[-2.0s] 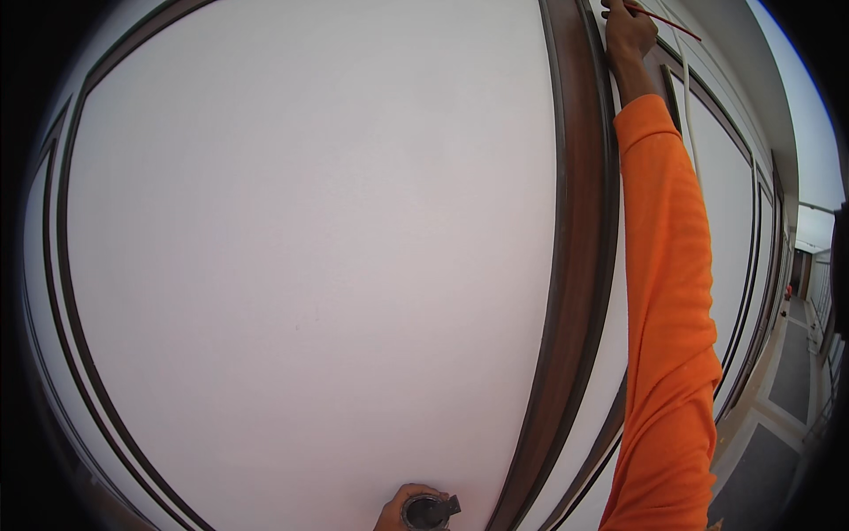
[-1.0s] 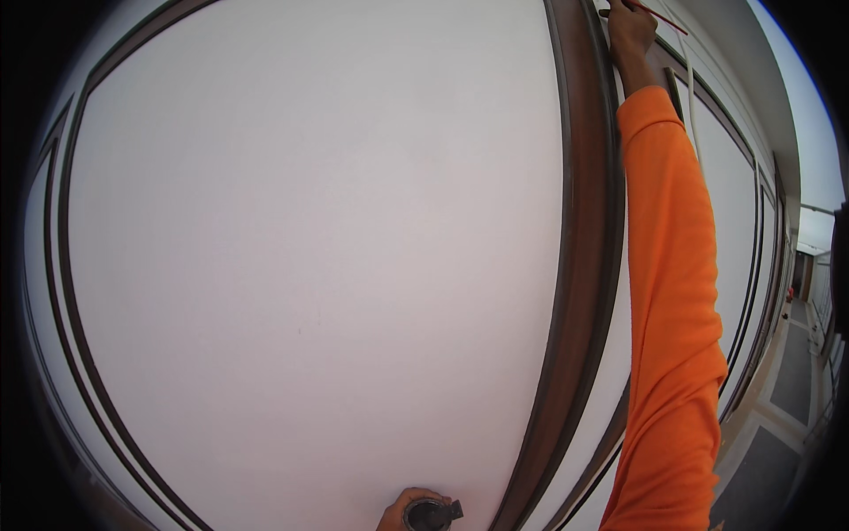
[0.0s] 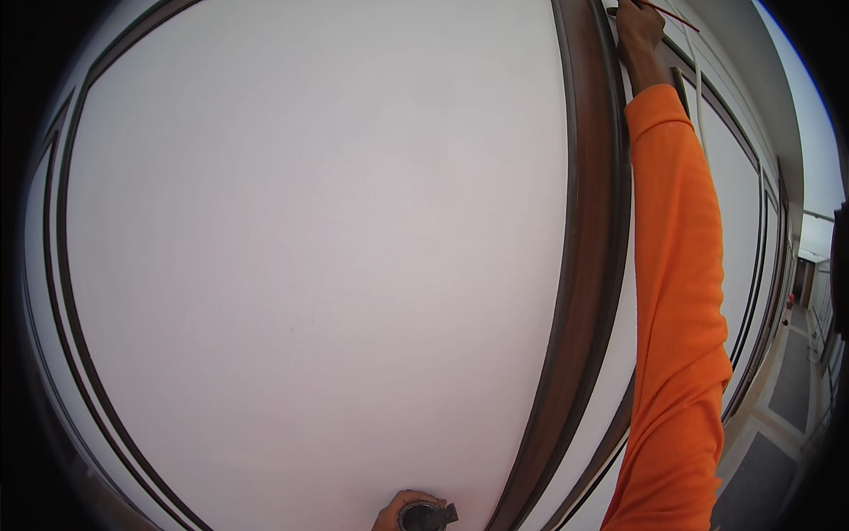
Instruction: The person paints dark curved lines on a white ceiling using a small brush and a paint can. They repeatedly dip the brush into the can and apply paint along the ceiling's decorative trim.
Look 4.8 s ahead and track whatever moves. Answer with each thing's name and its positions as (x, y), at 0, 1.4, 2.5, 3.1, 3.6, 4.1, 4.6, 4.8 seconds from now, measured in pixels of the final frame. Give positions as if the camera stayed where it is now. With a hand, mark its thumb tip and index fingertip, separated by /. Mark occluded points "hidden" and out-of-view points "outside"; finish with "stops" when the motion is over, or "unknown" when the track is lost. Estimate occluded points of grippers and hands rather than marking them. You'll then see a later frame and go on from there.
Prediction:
small red-handled paintbrush: (653, 7) (657, 10) hidden hidden hidden hidden outside outside
left hand: outside/(436, 499) outside/(435, 500) outside/(429, 500) (443, 529)/(423, 498) (449, 530)/(428, 501) (457, 530)/(439, 498) outside/(441, 502) outside/(439, 501)
right hand: outside outside outside/(627, 5) outside outside outside stops

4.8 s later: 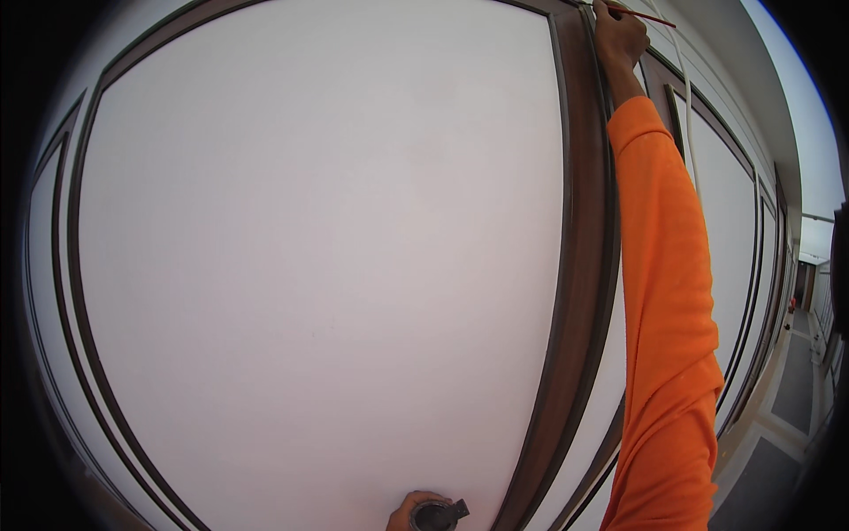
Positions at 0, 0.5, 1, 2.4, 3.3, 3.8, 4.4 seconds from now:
small red-handled paintbrush: (629, 12) (636, 13) (628, 11) (505, 505) (540, 458) (728, 134) outside
small can of dark paint: (434, 516) (440, 515) (436, 517) outside (458, 527) outside outside
left hand: outside/(440, 496) outside/(447, 495) outside/(444, 496) outside/(471, 509) outside/(463, 507) outside/(463, 518) outside/(467, 517)
right hand: (604, 0)/(607, 5) (605, 1)/(609, 6) outside/(605, 4) (470, 527)/(466, 520) (520, 472)/(527, 460) (696, 116)/(691, 106) outside

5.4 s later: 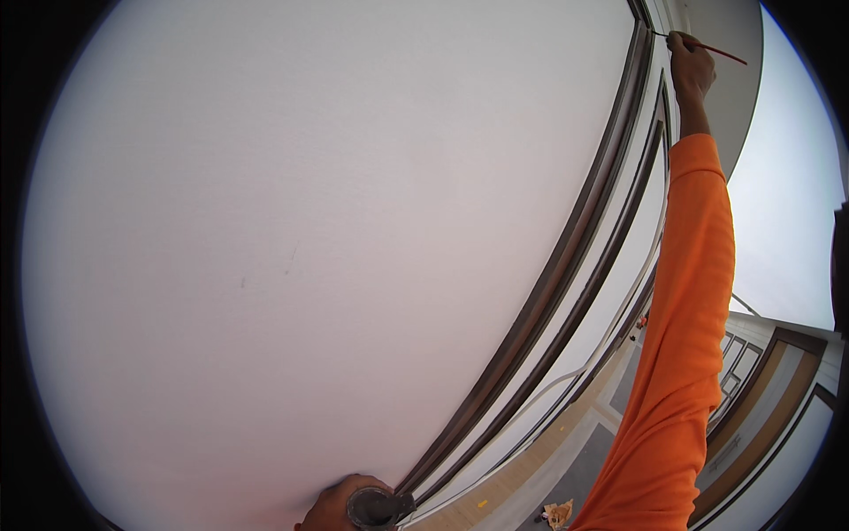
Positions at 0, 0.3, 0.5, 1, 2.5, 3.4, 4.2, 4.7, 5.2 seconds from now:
small red-handled paintbrush: (699, 45) (705, 41) (695, 44) (691, 41) (687, 38) (672, 29) (690, 48) stops
small can of dark paint: (371, 508) (377, 511) (372, 507) (371, 503) (360, 500) (353, 489) (394, 501) stops
left hand: (390, 520)/(387, 484) (395, 518)/(395, 484) (388, 515)/(389, 484) (386, 511)/(389, 487) (382, 516)/(377, 481) (380, 515)/(368, 473) (421, 520)/(407, 482) (409, 507)/(408, 485) (411, 516)/(409, 486)
right hand: (671, 32)/(677, 36) (676, 29)/(683, 32) (667, 33)/(674, 36) (661, 31)/(670, 36) (658, 31)/(667, 35) (641, 24)/(649, 25) (663, 43)/(669, 44) stops

